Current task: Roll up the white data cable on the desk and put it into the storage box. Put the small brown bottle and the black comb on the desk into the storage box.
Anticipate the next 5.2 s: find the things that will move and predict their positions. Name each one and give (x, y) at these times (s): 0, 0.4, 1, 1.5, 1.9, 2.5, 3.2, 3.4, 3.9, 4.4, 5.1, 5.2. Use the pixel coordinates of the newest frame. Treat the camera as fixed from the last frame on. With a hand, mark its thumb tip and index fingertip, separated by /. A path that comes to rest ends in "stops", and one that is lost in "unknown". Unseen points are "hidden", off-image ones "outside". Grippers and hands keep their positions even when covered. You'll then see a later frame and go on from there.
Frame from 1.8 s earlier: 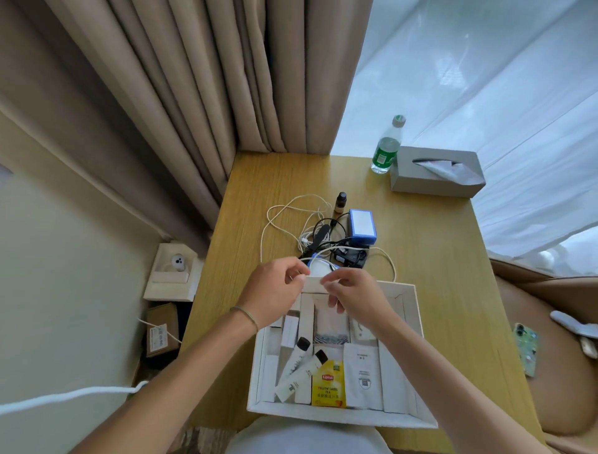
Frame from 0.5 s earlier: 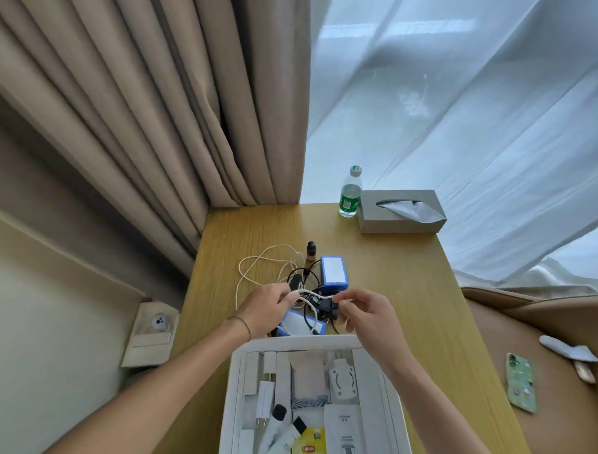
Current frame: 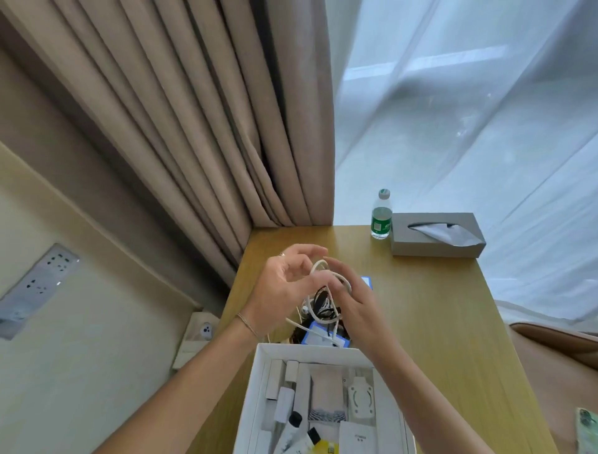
thick white data cable: (324, 290) (261, 231) (202, 274) (283, 305) (289, 339) (359, 432) outside stops
small brown bottle: (338, 272) (338, 272) (338, 272) (338, 272) (338, 272) (338, 272) (338, 272) (338, 272) (338, 272) (338, 270) (343, 279) (346, 289)
left hand: (330, 274)/(319, 286) (242, 212)/(255, 220) (179, 225)/(186, 232) (297, 336)/(275, 302) (310, 350)/(305, 329) outside/(359, 427) (364, 438)/(368, 415) (346, 393)/(356, 376) (310, 317)/(320, 308) (294, 313)/(302, 308) (302, 308)/(309, 309) (310, 305)/(313, 304)
right hand: (328, 273)/(319, 260) (270, 270)/(270, 246) (286, 328)/(285, 346) (284, 279)/(269, 282) (279, 317)/(266, 325) (378, 394)/(368, 385) (376, 390)/(366, 385) (374, 364)/(363, 360) (361, 292)/(351, 291) (339, 273)/(341, 258) (341, 272)/(341, 277) (345, 281)/(343, 285)

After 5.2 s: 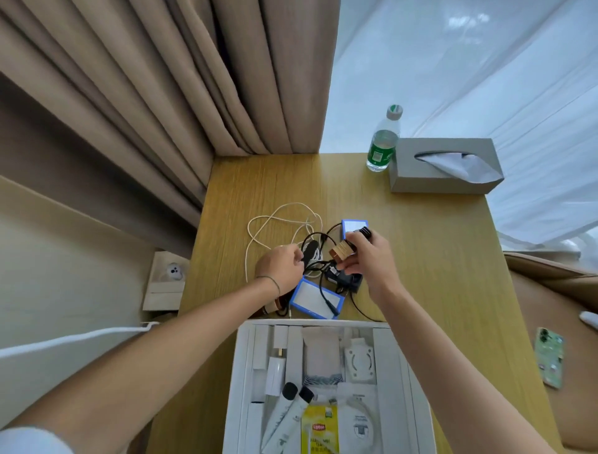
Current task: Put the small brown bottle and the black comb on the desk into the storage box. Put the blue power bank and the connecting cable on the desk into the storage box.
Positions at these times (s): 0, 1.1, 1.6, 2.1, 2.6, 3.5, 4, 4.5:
small brown bottle: (349, 246) (364, 355) (341, 356) stops
black comb: (305, 259) (280, 267) (256, 337) (306, 394) (337, 409) (408, 446) (396, 428) (396, 428)
left hand: (298, 259)/(301, 258) (269, 238)/(263, 249) (228, 330)/(222, 330) (270, 389)/(278, 382) (324, 408)/(325, 378) (390, 403)/(383, 419) (338, 326)/(344, 331) (300, 279)/(309, 282)
right hand: (346, 236)/(345, 241) (357, 364)/(352, 347) (341, 362)/(349, 348) (359, 344)/(358, 350) (367, 371)/(363, 390) (406, 377)/(397, 379) (371, 304)/(363, 310) (355, 243)/(366, 250)

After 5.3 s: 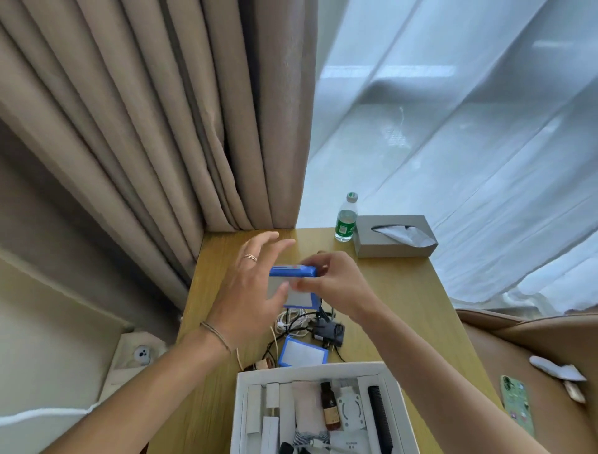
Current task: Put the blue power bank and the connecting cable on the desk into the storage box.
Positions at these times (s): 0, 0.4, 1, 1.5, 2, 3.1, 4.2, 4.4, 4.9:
blue power bank with black cable: (294, 284) (260, 311) (231, 355) (281, 413) (295, 417) (307, 416) (315, 418) stops
left hand: (289, 283)/(292, 242) (268, 297)/(270, 296) (216, 347)/(238, 343) (279, 428)/(284, 388) (290, 377)/(310, 422) (303, 410)/(294, 415) (306, 383)/(306, 375) (307, 344)/(311, 341) (300, 357)/(315, 337)
right hand: (291, 284)/(296, 280) (260, 260)/(263, 257) (276, 314)/(258, 348) (299, 403)/(306, 420) (296, 451)/(307, 425) outside (349, 384)/(335, 384) (358, 343)/(343, 340) (353, 321)/(340, 321)

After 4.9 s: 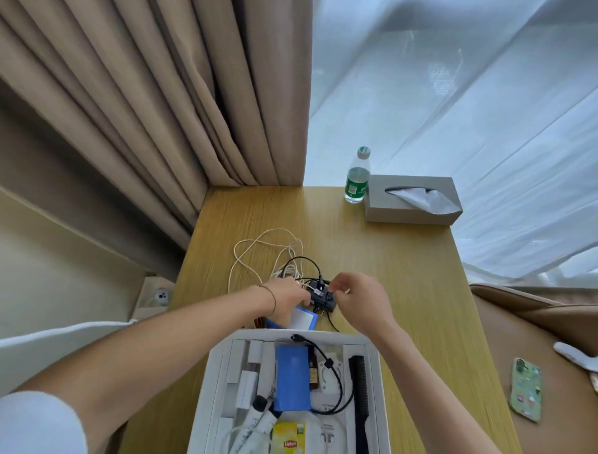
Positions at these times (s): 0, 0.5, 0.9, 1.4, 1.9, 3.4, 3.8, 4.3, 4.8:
blue power bank with black cable: (297, 319) (301, 320) (298, 294) (243, 258) (239, 373) outside (321, 450) (313, 432) (313, 432)
left hand: (286, 319)/(306, 300) (292, 328)/(294, 306) (295, 310)/(299, 286) (231, 250)/(269, 237) (219, 362)/(239, 351) (296, 453)/(303, 420) (298, 439)/(308, 413) (290, 417)/(300, 404) (304, 297)/(313, 297)
right hand: (340, 290)/(327, 288) (343, 287)/(330, 289) (356, 291)/(342, 292) (276, 319)/(270, 302) (303, 374)/(305, 383) (340, 367)/(337, 374) (351, 372)/(343, 365) (331, 339)/(321, 332) (353, 286)/(343, 282)

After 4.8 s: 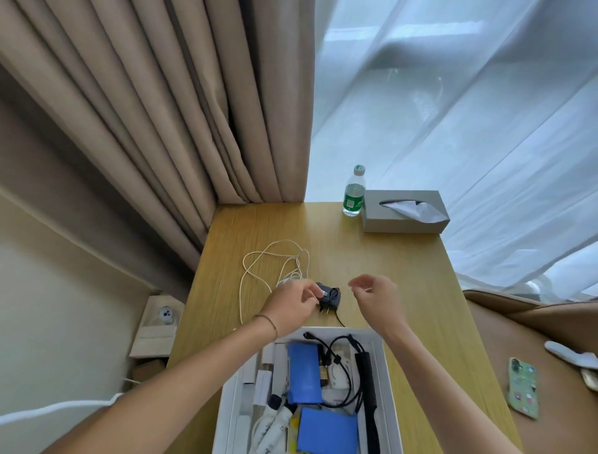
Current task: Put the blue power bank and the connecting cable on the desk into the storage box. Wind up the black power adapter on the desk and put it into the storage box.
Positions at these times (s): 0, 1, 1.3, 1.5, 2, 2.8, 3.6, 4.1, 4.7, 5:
black power adapter: (328, 297) (342, 276) (326, 250) (309, 235) (252, 218) (103, 201) (149, 217) (206, 242) (265, 256) (222, 249)
left hand: (313, 296)/(322, 296) (348, 290)/(342, 272) (339, 265)/(330, 248) (323, 247)/(316, 231) (252, 223)/(257, 206) (90, 184)/(130, 188) (143, 206)/(197, 217) (227, 256)/(211, 239) (250, 293)/(245, 244) (214, 267)/(206, 241)
right hand: (357, 286)/(347, 283) (387, 296)/(378, 292) (378, 284)/(369, 280) (359, 267)/(352, 254) (305, 244)/(281, 262) (410, 270)/(407, 284) (227, 282)/(238, 308) (295, 243)/(299, 267) (279, 246)/(273, 262) (238, 295)/(231, 317)

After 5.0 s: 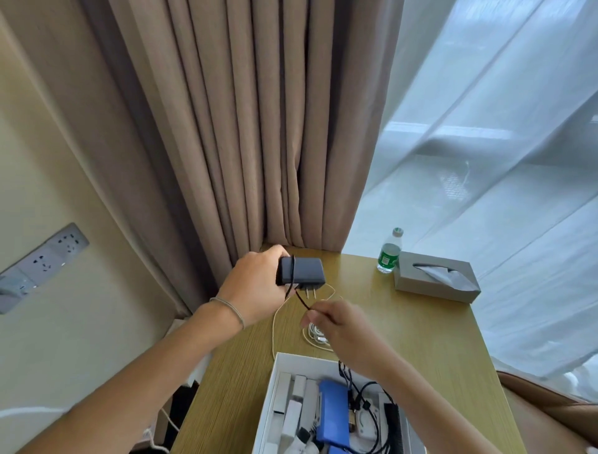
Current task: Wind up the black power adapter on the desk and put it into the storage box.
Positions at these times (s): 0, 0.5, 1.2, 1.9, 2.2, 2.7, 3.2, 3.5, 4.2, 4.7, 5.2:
black power adapter: (301, 271) (333, 315) (318, 340) (292, 311) (323, 375) (321, 327) (343, 341) (342, 361) (295, 384) stops
left hand: (293, 285)/(292, 263) (315, 332)/(334, 296) (298, 340)/(322, 315) (285, 326)/(287, 304) (305, 387)/(327, 355) (325, 348)/(314, 323) (329, 368)/(325, 332) (285, 382)/(293, 372) (268, 401)/(273, 372) (260, 371)/(268, 368) (267, 357)/(278, 355)
right hand: (310, 310)/(301, 328) (335, 278)/(340, 298) (325, 299)/(333, 315) (314, 359)/(314, 384) (340, 320)/(341, 338) (323, 356)/(309, 361) (331, 357)/(325, 352) (341, 380)/(340, 375) (296, 389)/(301, 407) (303, 373)/(320, 392) (320, 326)/(317, 328)

